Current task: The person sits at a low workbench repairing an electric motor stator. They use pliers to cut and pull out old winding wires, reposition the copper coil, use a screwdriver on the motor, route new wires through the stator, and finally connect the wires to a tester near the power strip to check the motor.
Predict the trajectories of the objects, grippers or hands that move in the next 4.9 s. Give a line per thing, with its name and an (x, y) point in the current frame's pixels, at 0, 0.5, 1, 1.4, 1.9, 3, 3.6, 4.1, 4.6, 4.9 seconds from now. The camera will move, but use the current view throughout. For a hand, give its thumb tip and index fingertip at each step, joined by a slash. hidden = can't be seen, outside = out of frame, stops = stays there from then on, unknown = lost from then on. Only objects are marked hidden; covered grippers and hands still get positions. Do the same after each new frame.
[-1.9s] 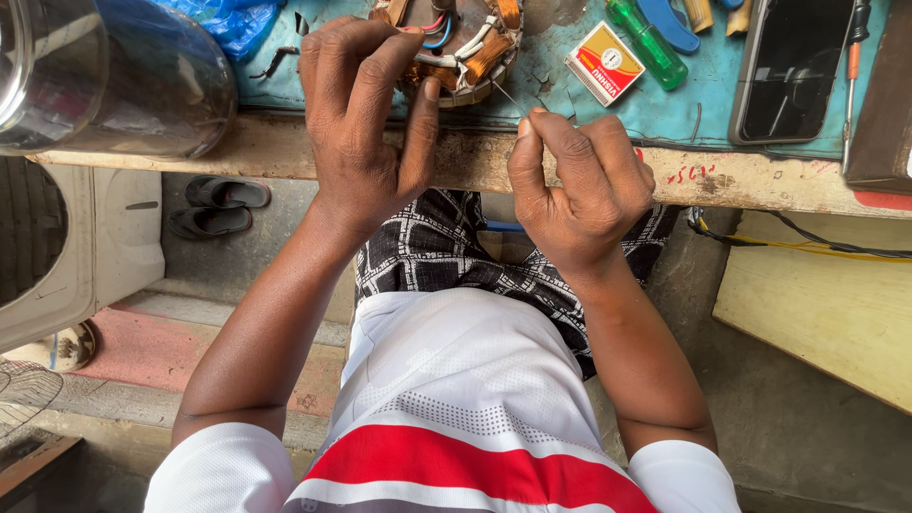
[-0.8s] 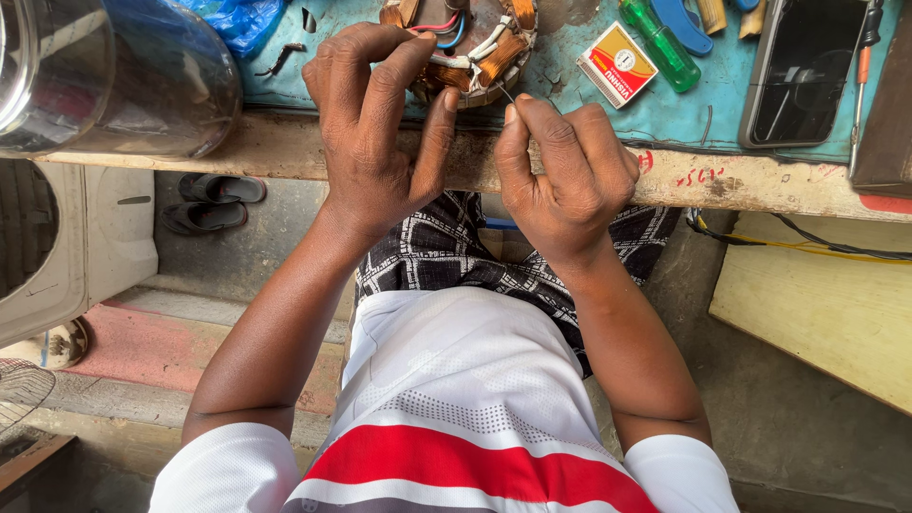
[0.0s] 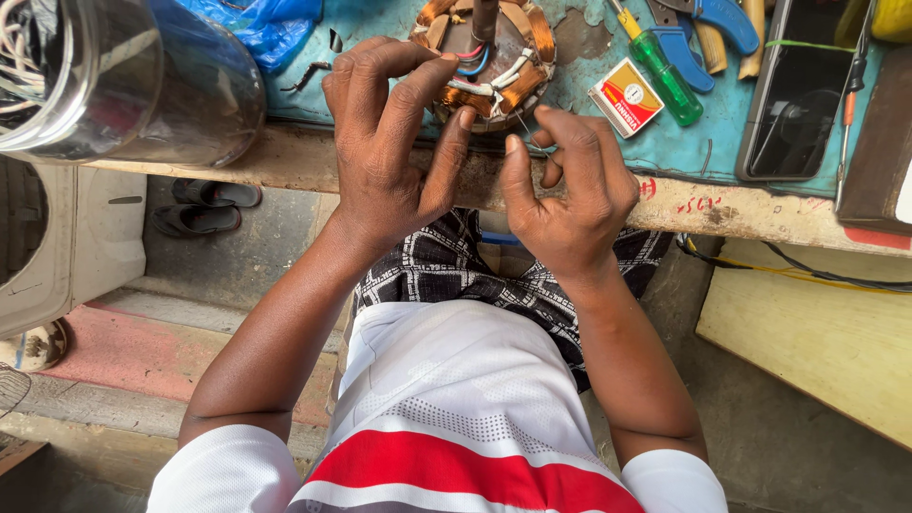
copper-wound motor stator with shaft: (486, 64) (517, 66) (528, 75) (522, 64) (515, 57) (498, 19) (498, 27) (483, 30) (479, 25) (506, 19)
left hand: (470, 113)/(454, 59) (475, 81)/(488, 66) (480, 58)/(483, 53) (476, 55)/(469, 55) (484, 30)/(482, 7) (524, 37)/(504, 36) (520, 70)/(493, 42) (502, 105)/(515, 76) (531, 104)/(525, 87) (535, 70)/(517, 65)
right hand: (518, 137)/(539, 115) (534, 129)/(542, 117) (523, 129)/(533, 118) (518, 120)/(529, 107) (532, 122)/(539, 110) (532, 48)/(545, 33) (539, 52)/(545, 39) (538, 7)/outside (524, 48)/(553, 28) (540, 99)/(556, 43)

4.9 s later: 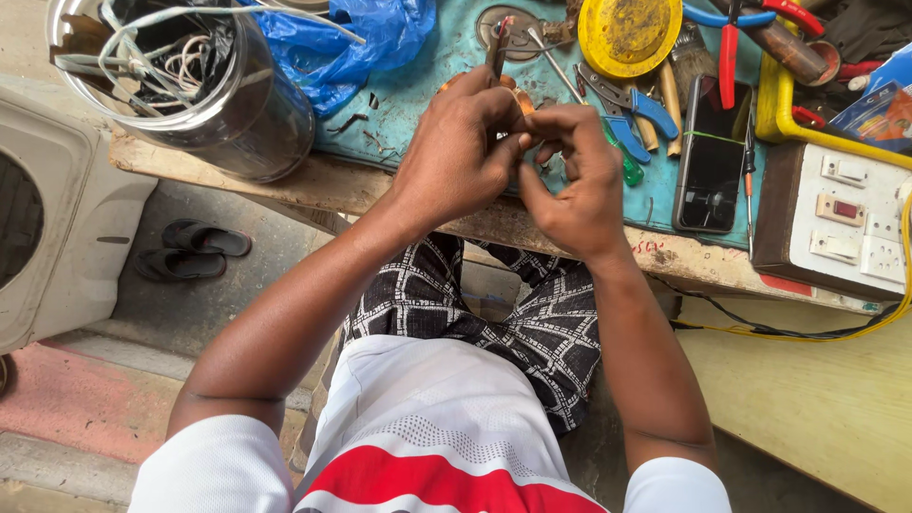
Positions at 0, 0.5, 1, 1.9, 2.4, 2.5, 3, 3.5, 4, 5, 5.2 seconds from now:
copper-wound motor stator with shaft: (499, 100) (512, 112) (508, 120) (512, 115) (514, 108) (513, 110) (487, 97) (470, 109) (491, 106) (506, 118) (501, 116)
left hand: (519, 139)/(506, 133) (490, 143)/(495, 122) (491, 140)/(495, 123) (505, 130)/(488, 124) (499, 141)/(483, 128) (504, 138)/(484, 140) (519, 135)/(519, 149) (491, 167)/(497, 139) (514, 132)/(495, 147) (480, 125)/(479, 123) (490, 126)/(473, 119)
right hand: (522, 161)/(536, 120) (546, 141)/(535, 133) (523, 154)/(527, 142) (547, 135)/(538, 144) (539, 146)/(535, 146) (536, 153)/(532, 148) (526, 125)/(523, 121) (512, 130)/(503, 124) (513, 155)/(525, 125) (525, 154)/(529, 162) (538, 138)/(530, 144)

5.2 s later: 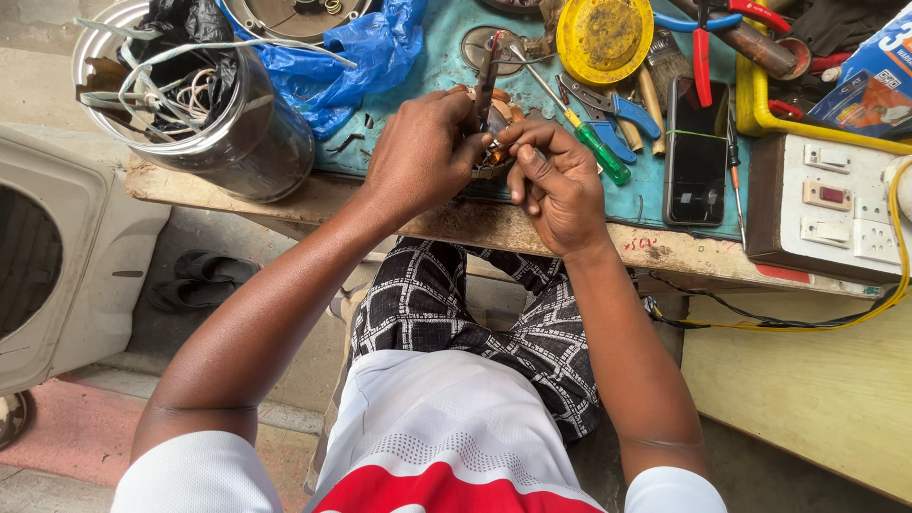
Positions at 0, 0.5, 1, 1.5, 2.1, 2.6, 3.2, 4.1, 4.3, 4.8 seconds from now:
copper-wound motor stator with shaft: (493, 128) (491, 130) (495, 134) (503, 133) (513, 126) (519, 127) (507, 121) (500, 130) (502, 133) (512, 130)
red-handled cutting pliers: (714, 23) (714, 23) (714, 23) (714, 23) (714, 23) (714, 23) (714, 23) (720, 77) (721, 91) (558, 162)
left hand: (482, 138)/(466, 133) (492, 150)/(483, 145) (490, 150)/(485, 141) (526, 129)/(510, 120) (512, 156)/(507, 101) (524, 159)/(518, 116) (518, 154)/(509, 104) (499, 136)/(495, 109) (497, 135)/(493, 112) (504, 135)/(495, 104)
right hand: (529, 147)/(522, 153) (529, 143)/(528, 148) (532, 145)/(535, 151) (518, 153)/(525, 144) (532, 147)/(528, 130) (538, 140)/(558, 144) (509, 139)/(543, 155) unknown

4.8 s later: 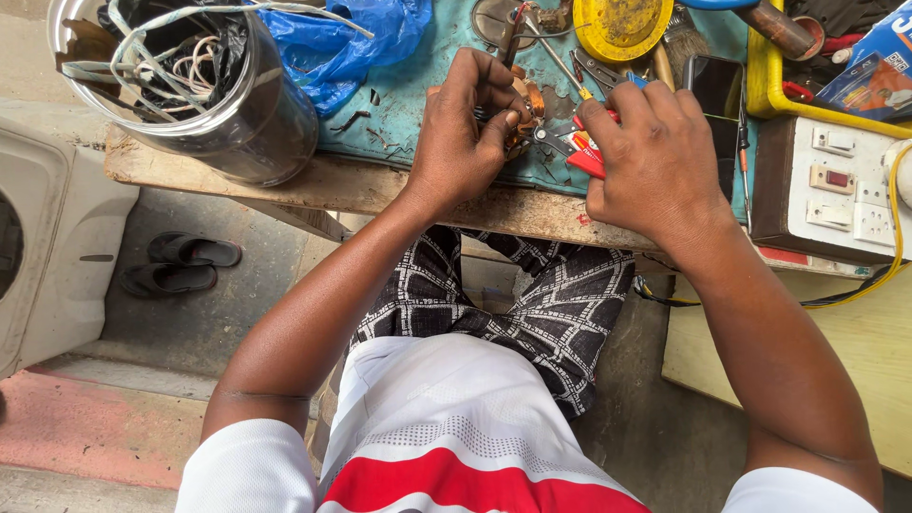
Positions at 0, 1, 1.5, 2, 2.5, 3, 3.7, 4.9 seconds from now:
copper-wound motor stator with shaft: (517, 108) (516, 111) (517, 115) (495, 114) (495, 114) (506, 118) (506, 129) (509, 124)
red-handled cutting pliers: (573, 144) (566, 140) (585, 115) (642, 61) outside stops
left hand: (508, 114)/(500, 81) (514, 112)/(506, 81) (510, 94)/(498, 67) (426, 143)/(422, 120) (427, 87)/(402, 14) (539, 166)/(479, 56) (523, 181)/(494, 99) (523, 178)/(494, 109)
right hand: (606, 173)/(589, 115) (600, 159)/(590, 119) (623, 130)/(619, 96) unknown

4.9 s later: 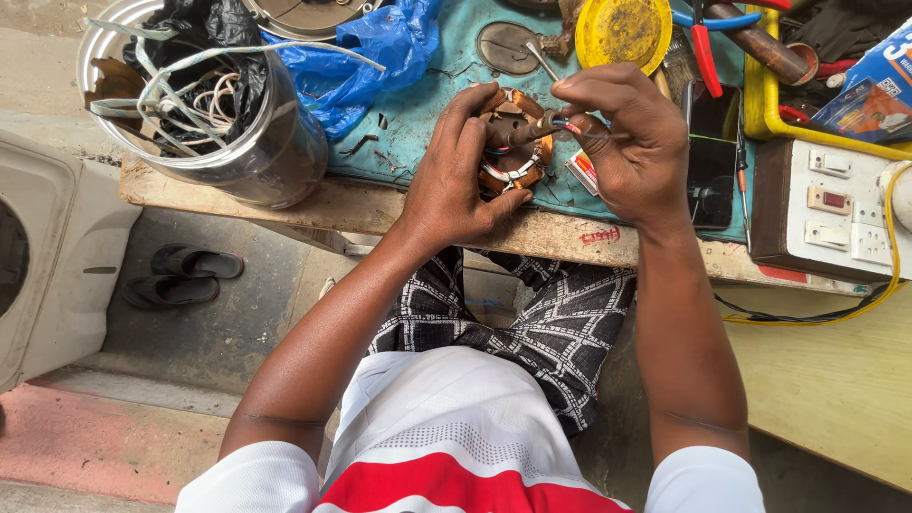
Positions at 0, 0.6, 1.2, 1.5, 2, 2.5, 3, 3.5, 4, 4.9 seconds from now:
left hand: (525, 195)/(497, 128) (526, 193)/(493, 109) (523, 195)/(495, 109) (522, 195)/(497, 113) (524, 191)/(497, 111) (525, 192)/(499, 111) (526, 191)/(499, 108) (526, 191)/(499, 110) (529, 189)/(504, 116) (526, 191)/(496, 128)
right hand: (565, 120)/(564, 98) (555, 118)/(560, 117) (562, 114)/(568, 108) (572, 116)/(578, 109) (559, 133)/(566, 113) (587, 120)/(592, 119) (605, 93)/(605, 100) (608, 90)/(613, 100) (575, 127)/(614, 75) (591, 101)/(602, 102)

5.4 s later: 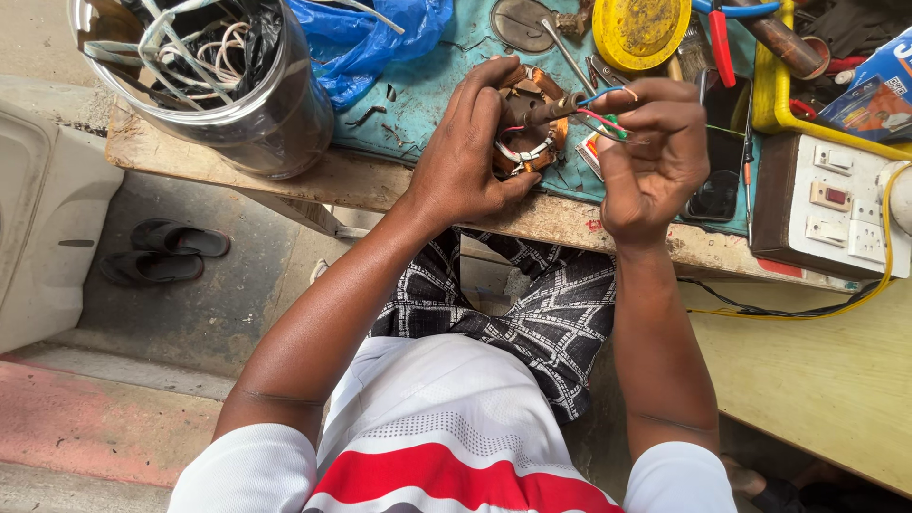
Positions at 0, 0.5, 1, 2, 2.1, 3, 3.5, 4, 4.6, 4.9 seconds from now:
copper-wound motor stator with shaft: (529, 123) (529, 122) (531, 122) (546, 103) (558, 104) (519, 121) (502, 105) stops
yellow and black test leads: (798, 315) (798, 315) (798, 315) (798, 315) (798, 315) (798, 315) (798, 315) (773, 339) outside (873, 492)
left hand: (531, 176)/(510, 94) (536, 172)/(509, 107) (532, 173)/(512, 103) (584, 116)/(582, 57) (597, 96)/(602, 58) outside (379, 188)/(371, 170) (370, 192)/(362, 179) (524, 337)/(524, 322) (647, 395)/(680, 402)
right hand: (600, 127)/(620, 112) (591, 90)/(611, 85) (571, 111)/(590, 79) (619, 103)/(663, 72) (621, 97)/(662, 67) (587, 180)/(607, 153) (807, 309)/(843, 322) (765, 301)/(749, 301) outside outside

